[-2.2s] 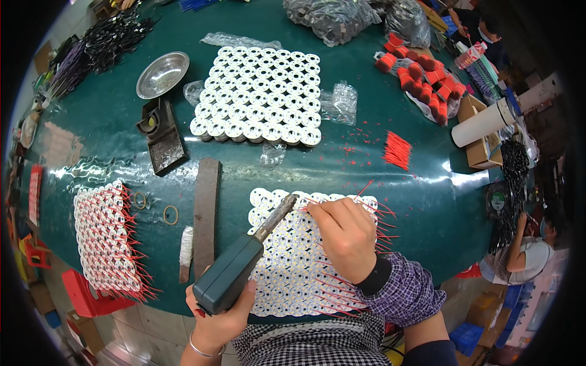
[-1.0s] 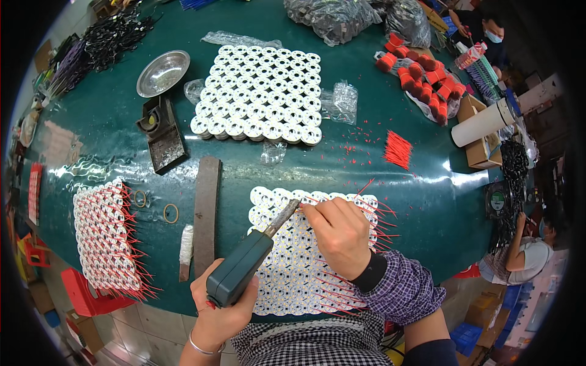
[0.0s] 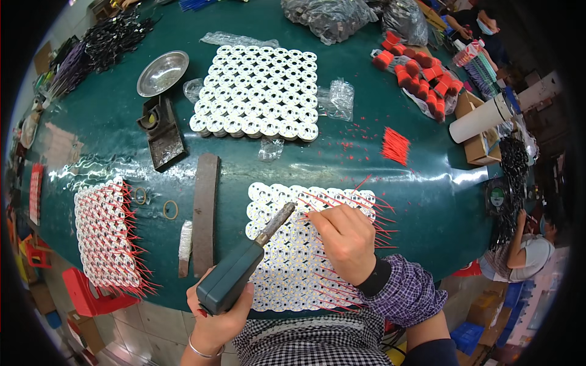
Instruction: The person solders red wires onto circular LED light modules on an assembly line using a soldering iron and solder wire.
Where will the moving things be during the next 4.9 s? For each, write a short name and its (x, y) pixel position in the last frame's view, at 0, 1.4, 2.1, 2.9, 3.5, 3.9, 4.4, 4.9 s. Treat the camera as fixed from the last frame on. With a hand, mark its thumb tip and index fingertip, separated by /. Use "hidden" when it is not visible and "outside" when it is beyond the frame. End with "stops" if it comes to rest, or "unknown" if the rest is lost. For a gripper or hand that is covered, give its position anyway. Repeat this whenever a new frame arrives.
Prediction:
soldering iron with dark green handle: (243, 262) (242, 268) (247, 266) (244, 267) (236, 273) (245, 278) (251, 279) (235, 282)
small bunch of red wires: (306, 216) (301, 222) (301, 219) (300, 220) (303, 221) (307, 231) stops
left hand: (249, 285)/(240, 273) (250, 292)/(242, 280) (251, 291)/(245, 285) (250, 292)/(244, 280) (246, 301)/(231, 280) (252, 301)/(245, 291) (256, 302)/(250, 294) (246, 305)/(236, 293)
right hand: (322, 229)/(314, 215) (314, 232)/(310, 222) (315, 231)/(309, 221) (315, 233)/(308, 222) (315, 229)/(311, 223) (319, 243)/(316, 235) (320, 243)/(315, 234) (316, 247)/(314, 239)

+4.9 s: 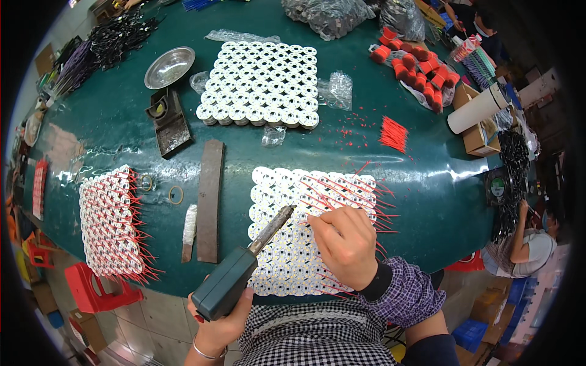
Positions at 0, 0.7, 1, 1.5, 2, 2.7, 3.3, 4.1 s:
soldering iron with dark green handle: (238, 266) (249, 269) (248, 269) (235, 269) (222, 262) (223, 265) (223, 267) (231, 273)
single short red wire: (363, 167) (363, 167) (363, 167) (363, 167) (360, 170) (336, 190) (329, 202) (309, 227)
left hand: (249, 289)/(239, 277) (254, 292)/(247, 281) (253, 292)/(247, 283) (247, 296)/(230, 274) (231, 286)/(217, 271) (232, 291)/(218, 273) (235, 294)/(217, 274) (241, 296)/(227, 281)
right hand: (318, 230)/(316, 222) (317, 229)/(317, 229) (317, 227)/(317, 229) (321, 232)/(321, 229) (362, 171)/(364, 167) (345, 200)/(341, 195) (334, 205)/(339, 203) (321, 231)/(321, 230)

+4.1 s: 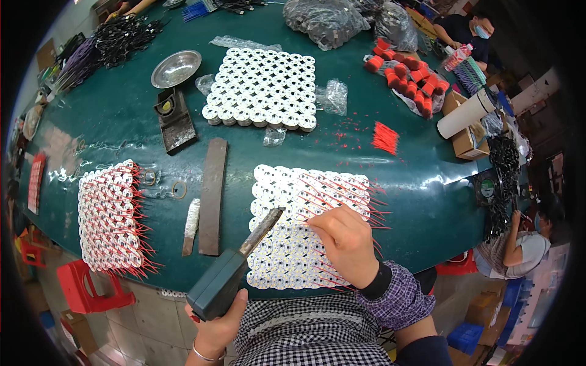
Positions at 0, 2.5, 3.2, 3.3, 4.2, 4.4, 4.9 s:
soldering iron with dark green handle: (231, 267) (240, 277) (247, 279) (247, 279) (228, 275) (220, 268) (219, 264)
single short red wire: (307, 221) (305, 231) (303, 232) (303, 233) hidden hidden hidden
left hand: (240, 290)/(227, 275) (251, 300)/(242, 292) (254, 301)/(247, 291) (253, 301)/(247, 291) (236, 297)/(221, 278) (230, 292)/(211, 273) (231, 291)/(210, 269)
right hand: (318, 226)/(318, 224) (317, 241)/(311, 230) (310, 243)/(308, 236) (311, 242)/(307, 236) (319, 242)/(314, 236) (364, 200)/(362, 197) (382, 141)/(384, 140)

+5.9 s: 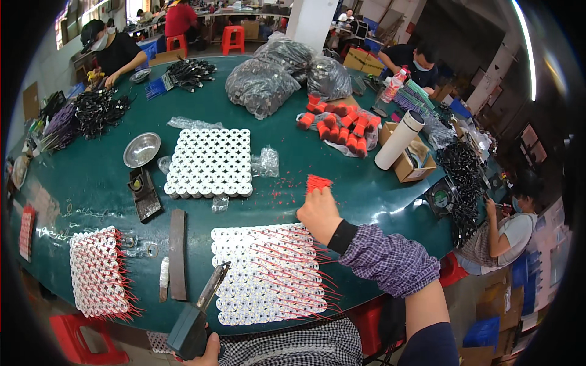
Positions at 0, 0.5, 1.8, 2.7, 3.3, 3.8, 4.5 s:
soldering iron with dark green handle: (196, 314) (192, 320) (229, 327) (220, 332) (227, 333) (221, 338) (227, 333)
small bunch of red wires: (300, 212) (303, 217) (265, 286) (261, 292) stops
left hand: (211, 332)/(195, 318) (211, 342)/(186, 324) (237, 345)/(231, 339) (231, 348)/(223, 340) (234, 350)/(228, 344) (231, 356)/(224, 348) (236, 349)/(229, 343)
right hand: (311, 215)/(313, 215) (309, 223)/(308, 222) (280, 297)/(271, 285) (279, 298)/(266, 290) (275, 300)/(266, 290) stops

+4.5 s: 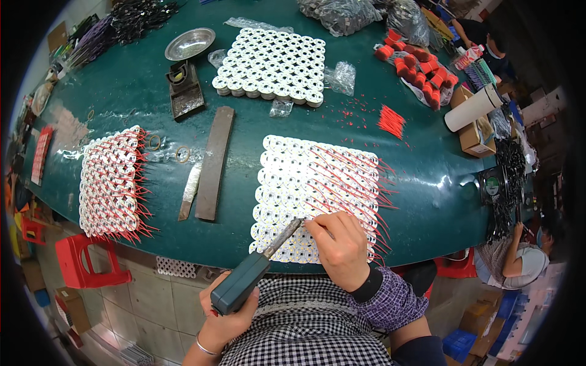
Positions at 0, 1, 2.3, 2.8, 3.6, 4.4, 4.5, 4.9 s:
soldering iron with dark green handle: (252, 269) (249, 276) (245, 284) (250, 283) (244, 288) (254, 294) (254, 294) (244, 291)
small bunch of red wires: (307, 221) (310, 233) (303, 241) (305, 239) (309, 244) (310, 251) (310, 250) (310, 244)
left hand: (257, 291)/(252, 283) (255, 299)/(250, 292) (251, 306)/(246, 294) (254, 305)/(249, 299) (250, 311)/(244, 301) (258, 315)/(252, 306) (256, 315)/(251, 307) (252, 315)/(244, 305)
right hand: (317, 236)/(312, 224) (324, 245)/(317, 234) (317, 252)/(310, 242) (316, 251)/(310, 240) (318, 256)/(314, 246) (318, 260)/(316, 253) (318, 260)/(316, 253) (320, 255)/(316, 246)

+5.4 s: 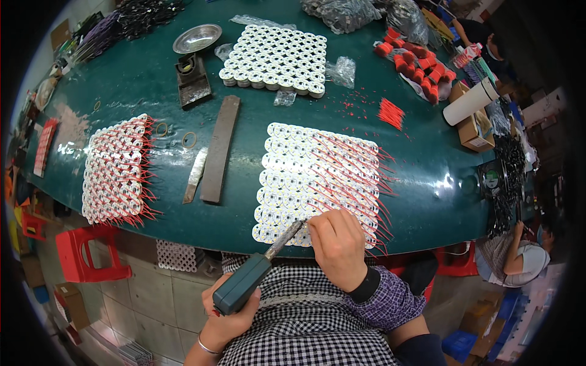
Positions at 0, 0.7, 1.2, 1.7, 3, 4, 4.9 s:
soldering iron with dark green handle: (254, 269) (242, 269) (231, 241) (228, 240) (205, 260) (248, 283) (238, 289)
small bunch of red wires: hidden hidden hidden (384, 113) (388, 157) (307, 244) (305, 243)
left hand: (258, 292)/(253, 282) (253, 293)/(244, 283) (242, 266)/(234, 253) (242, 267)/(230, 252) (225, 290)/(216, 266) (255, 305)/(248, 296) (246, 310)/(238, 300)
right hand: (314, 227)/(315, 224) (313, 224)/(317, 227) (393, 133)/(395, 131) (383, 124)/(383, 122) (397, 170)/(396, 167) (320, 256)/(316, 242) (317, 254)/(313, 241)

